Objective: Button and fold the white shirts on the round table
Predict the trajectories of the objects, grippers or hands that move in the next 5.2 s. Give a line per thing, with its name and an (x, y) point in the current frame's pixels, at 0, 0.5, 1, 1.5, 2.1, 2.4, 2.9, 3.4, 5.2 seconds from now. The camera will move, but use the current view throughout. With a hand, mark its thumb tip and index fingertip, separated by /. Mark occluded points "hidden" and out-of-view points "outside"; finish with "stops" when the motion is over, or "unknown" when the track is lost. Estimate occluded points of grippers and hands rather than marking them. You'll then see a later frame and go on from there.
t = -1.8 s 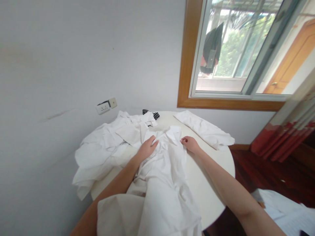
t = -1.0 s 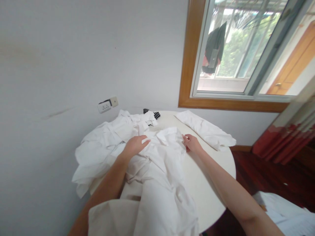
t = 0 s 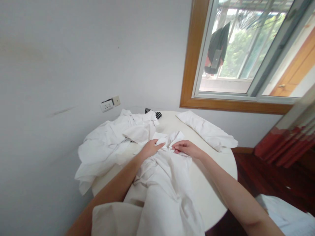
white button-up shirt: (160, 185) (161, 186) (161, 185) (165, 180) (163, 180) (165, 176) (162, 172) (164, 156) (162, 153)
left hand: (165, 143)/(161, 146) (163, 142)/(164, 141) (162, 148)/(163, 145) (159, 138)/(158, 139) (154, 137)/(152, 136) (153, 132)/(151, 131) (155, 125)/(151, 125) (155, 120)/(155, 118) unknown
right hand: (177, 146)/(173, 148) (183, 140)/(181, 135) (183, 136)/(183, 136) (199, 129)/(201, 129) (194, 139)/(193, 141) (208, 131)/(206, 130) (201, 131)/(201, 131) (204, 126)/(201, 121) (180, 162)/(177, 159)

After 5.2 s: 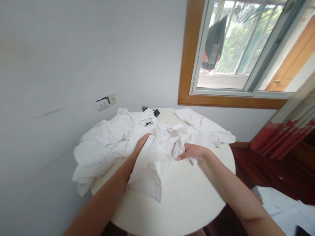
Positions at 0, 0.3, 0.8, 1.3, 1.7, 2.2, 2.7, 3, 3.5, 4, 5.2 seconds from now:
white button-up shirt: (161, 151) (161, 151) (170, 157) (171, 161) (177, 161) (180, 171) (181, 188) (180, 203) (173, 191) (168, 188) (172, 181)
right hand: (179, 159)/(177, 157) (181, 138)/(179, 139) (194, 130)/(191, 128) (194, 166)/(194, 161) (200, 149)/(197, 143) (199, 176)/(196, 158) (248, 177)/(235, 161) (222, 204)/(210, 190) (191, 152)/(190, 152) (189, 163)/(186, 151) (179, 138)/(177, 137)

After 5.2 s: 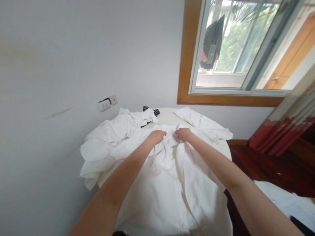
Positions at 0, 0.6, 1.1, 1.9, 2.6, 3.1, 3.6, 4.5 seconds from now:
left hand: (163, 137)/(166, 136) (164, 132)/(164, 126) (164, 134)/(165, 133) (165, 141)/(169, 132) (168, 142)/(170, 135) stops
right hand: (179, 135)/(177, 135) (175, 124)/(174, 120) (179, 140)/(176, 136) (210, 140)/(209, 141) (204, 118)/(204, 119) (212, 116)/(206, 115) (198, 137)/(195, 133) (222, 107)/(224, 106)

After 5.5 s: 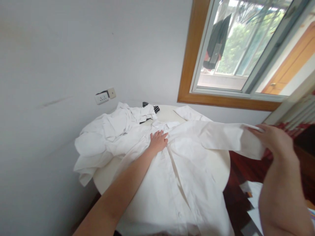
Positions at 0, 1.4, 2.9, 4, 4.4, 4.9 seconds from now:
white button-up shirt: (172, 174) (174, 173) (171, 175) (167, 171) (167, 171) (170, 172)
left hand: (166, 139)/(168, 134) (166, 137)/(163, 131) (169, 141)/(170, 135) (138, 120)/(136, 121) (112, 100)/(95, 97) (12, 66)/outside

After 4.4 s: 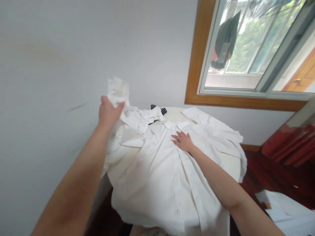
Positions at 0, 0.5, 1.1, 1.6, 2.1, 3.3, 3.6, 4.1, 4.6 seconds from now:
left hand: (123, 103)/(110, 102) (52, 81)/(24, 70) (77, 114)/(34, 99) (151, 128)/(150, 129) (149, 130)/(147, 128) (153, 118)/(151, 117) (148, 120)/(148, 118) (157, 133)/(156, 133) (152, 131)/(154, 129)

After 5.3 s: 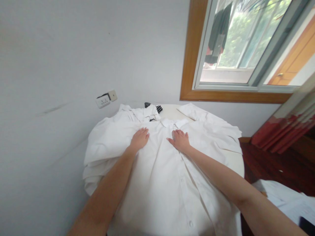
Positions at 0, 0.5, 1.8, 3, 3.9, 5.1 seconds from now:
white button-up shirt: (176, 173) (175, 175) (176, 164) (176, 166) (176, 162) (175, 166)
left hand: (148, 134)/(148, 130) (148, 135)/(148, 130) (156, 128)/(157, 125) (164, 125)/(166, 120) (171, 118)/(172, 117) (171, 125)/(164, 119)
right hand: (168, 138)/(172, 133) (173, 137)/(172, 137) (174, 124)/(175, 125) (176, 134)/(176, 128) (184, 124)/(184, 126) (177, 126)/(179, 121)

